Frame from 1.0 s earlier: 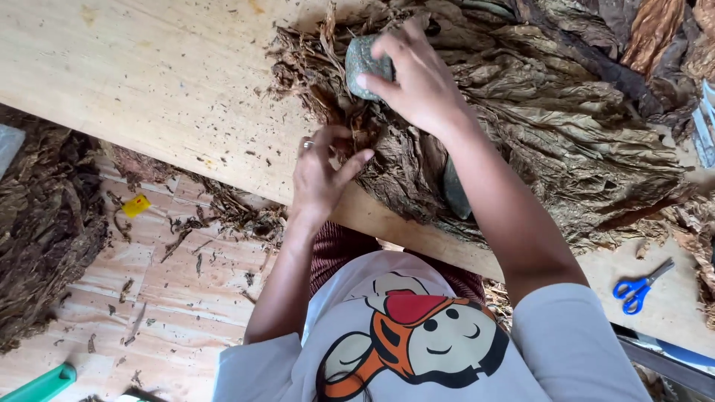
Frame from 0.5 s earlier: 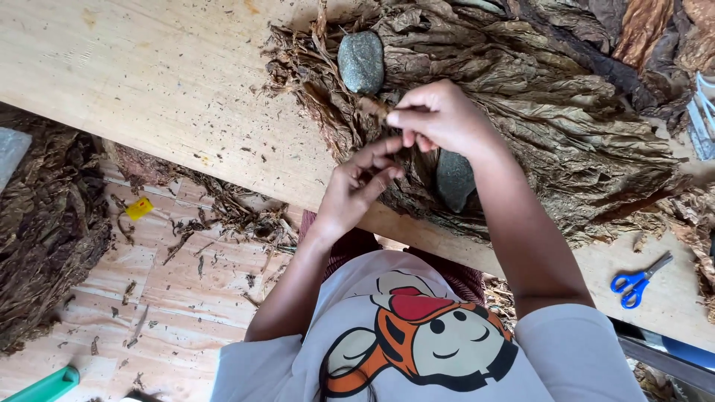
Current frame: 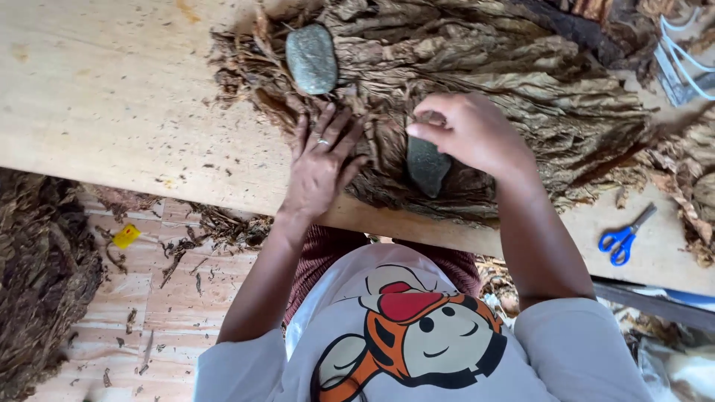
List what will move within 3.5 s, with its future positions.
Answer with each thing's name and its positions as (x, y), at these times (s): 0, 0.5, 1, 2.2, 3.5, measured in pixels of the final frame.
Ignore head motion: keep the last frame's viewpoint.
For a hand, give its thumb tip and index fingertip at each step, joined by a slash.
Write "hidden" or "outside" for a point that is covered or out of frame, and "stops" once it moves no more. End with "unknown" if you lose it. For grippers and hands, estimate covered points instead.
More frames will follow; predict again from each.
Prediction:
left hand: (370, 157)/(362, 124) (345, 149)/(360, 136) (390, 153)/(388, 131) (442, 148)/(460, 139) (576, 111)/(554, 112)
right hand: (418, 133)/(418, 123) (374, 187)/(383, 170) (386, 202)/(385, 183) (522, 199)/(552, 180) (427, 179)/(443, 145)

